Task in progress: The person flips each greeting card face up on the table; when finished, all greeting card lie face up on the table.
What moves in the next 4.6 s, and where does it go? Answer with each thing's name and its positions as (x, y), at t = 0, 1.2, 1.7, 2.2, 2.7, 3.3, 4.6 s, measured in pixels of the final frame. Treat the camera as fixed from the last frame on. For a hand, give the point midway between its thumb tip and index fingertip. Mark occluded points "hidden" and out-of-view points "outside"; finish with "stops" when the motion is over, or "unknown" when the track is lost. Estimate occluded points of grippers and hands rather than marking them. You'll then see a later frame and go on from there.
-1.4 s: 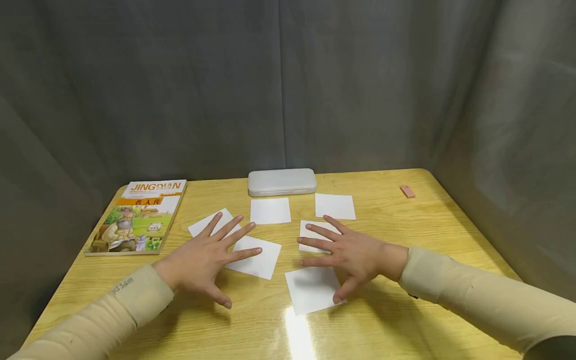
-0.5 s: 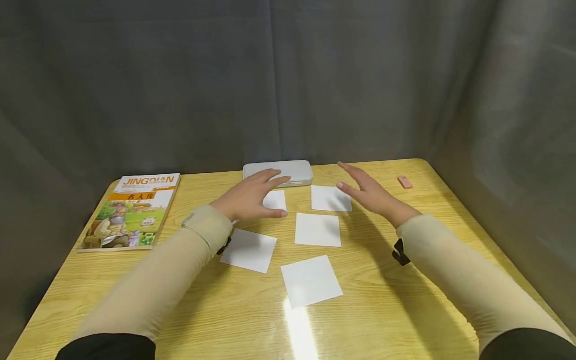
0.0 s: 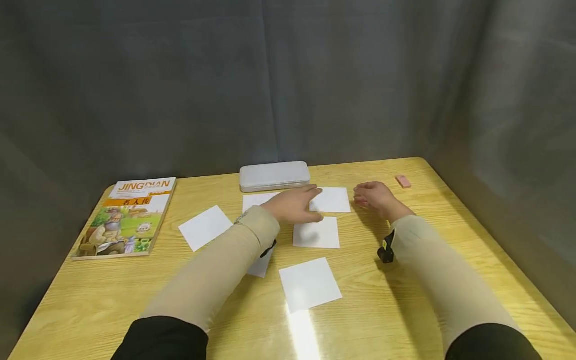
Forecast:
white greeting card with four red characters: (330, 200) (329, 191) (326, 189) (325, 189) (323, 204) (320, 189) (323, 197)
left hand: (322, 202) (313, 191) (308, 186) (305, 184) (305, 186) (302, 187) (322, 209)
right hand: (354, 189) (347, 188) (345, 189) (344, 189) (338, 192) (334, 184) (341, 193)

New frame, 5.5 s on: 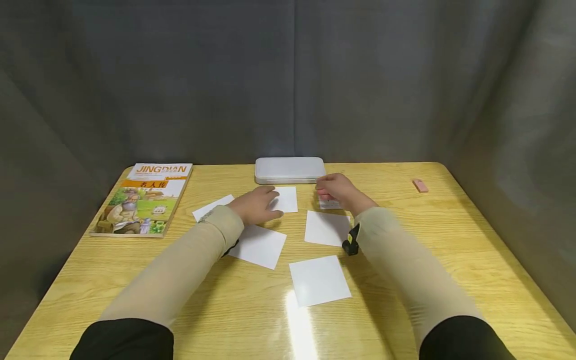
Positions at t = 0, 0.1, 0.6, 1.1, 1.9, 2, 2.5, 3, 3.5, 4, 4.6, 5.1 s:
white greeting card with red blossoms: (281, 199) (281, 199) (281, 200) (281, 200) (282, 186) (282, 185) (282, 185) (281, 200) (286, 214) (282, 176) (283, 193) (283, 197)
left hand: (282, 201) (283, 204) (284, 208) (283, 205) (266, 181) (265, 181) (266, 183) (273, 185) (281, 190) (265, 181) (269, 190) (287, 209)
right hand: (316, 183) (309, 186) (297, 192) (297, 192) (304, 183) (304, 183) (304, 186) (300, 188) (294, 191) (304, 184) (304, 190) (303, 196)

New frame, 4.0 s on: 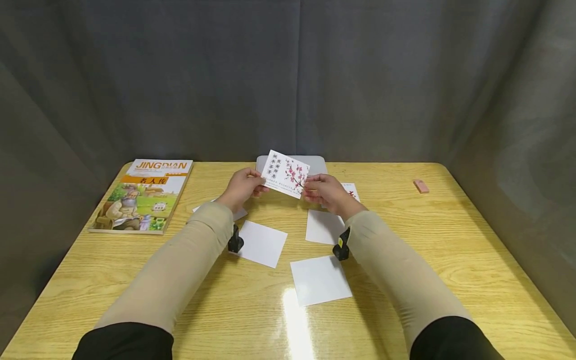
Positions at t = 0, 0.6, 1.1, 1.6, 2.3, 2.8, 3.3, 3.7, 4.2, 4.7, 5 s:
white greeting card with red blossoms: (285, 174) (285, 191) (285, 195) stops
white greeting card with six red characters: (216, 210) (216, 210) (216, 210) (216, 210) (219, 213) (220, 210) (222, 207) (227, 196) (231, 191) (233, 193) (236, 199)
left hand: (267, 179) (270, 189) (288, 208) (284, 203) (236, 215) (233, 218) (234, 212) (211, 193) (216, 189) stops
right hand: (305, 183) (305, 189) (304, 195) (305, 191) (264, 193) (245, 198) (245, 194) (253, 189) (257, 187) stops

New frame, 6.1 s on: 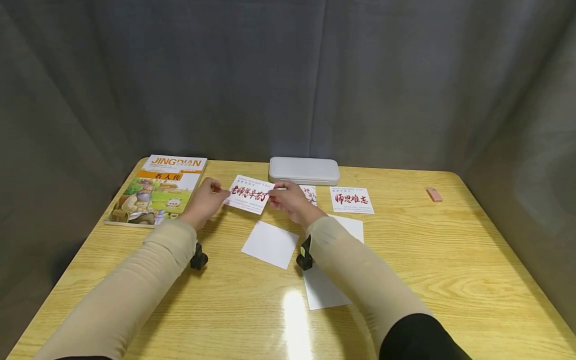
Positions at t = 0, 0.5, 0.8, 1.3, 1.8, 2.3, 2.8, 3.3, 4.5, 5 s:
white greeting card with six red characters: (270, 244) (270, 244) (270, 244) (270, 244) (273, 245) (274, 244) (275, 241) (275, 237) (282, 219) (282, 214)
left hand: (232, 189) (253, 206) (252, 207) (262, 211) (277, 251) (280, 248) (280, 244) (275, 231) (263, 210) (262, 212)
right hand: (272, 191) (271, 190) (271, 192) (295, 208) (300, 230) (298, 229) (297, 224) (296, 224) (306, 215) (304, 217)

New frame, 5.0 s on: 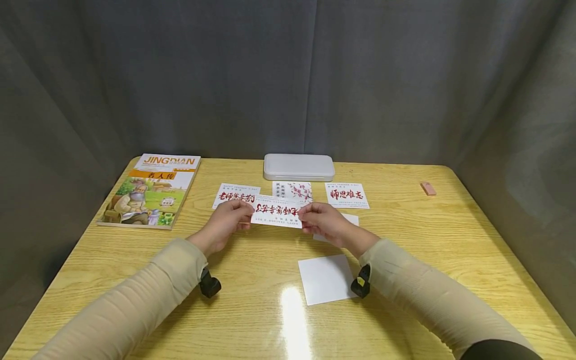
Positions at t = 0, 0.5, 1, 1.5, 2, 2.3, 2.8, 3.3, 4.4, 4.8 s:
white greeting card with six red characters: (277, 211) (277, 222) (275, 247) (272, 210) (272, 230) stops
left hand: (257, 210) (259, 206) (275, 219) (253, 210) (264, 219) (279, 237) (279, 241) (277, 242) (336, 235) (338, 238)
right hand: (300, 214) (299, 214) (288, 221) (297, 212) (295, 220) (293, 224) (292, 225) (305, 217) (361, 214) (360, 215)

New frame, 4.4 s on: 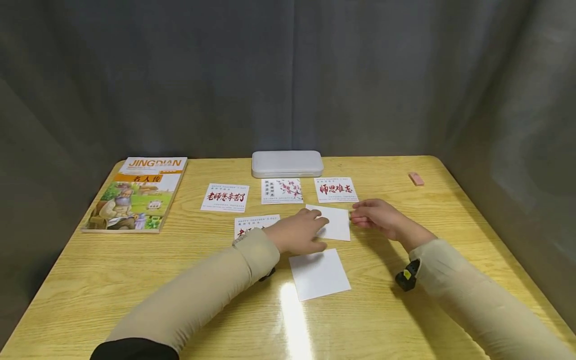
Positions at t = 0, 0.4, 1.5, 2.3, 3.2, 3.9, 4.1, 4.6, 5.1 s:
white greeting card with five red characters: (328, 223) (328, 222) (328, 208) (322, 202) (322, 214) (319, 199) (320, 199) (325, 217) (324, 222)
left hand: (326, 230) (328, 233) (308, 200) (300, 200) (303, 196) (298, 196) (298, 200) (313, 214) (319, 232)
right hand: (350, 208) (349, 210) (348, 201) (344, 201) (338, 204) (335, 202) (340, 202) (339, 210) (338, 212)

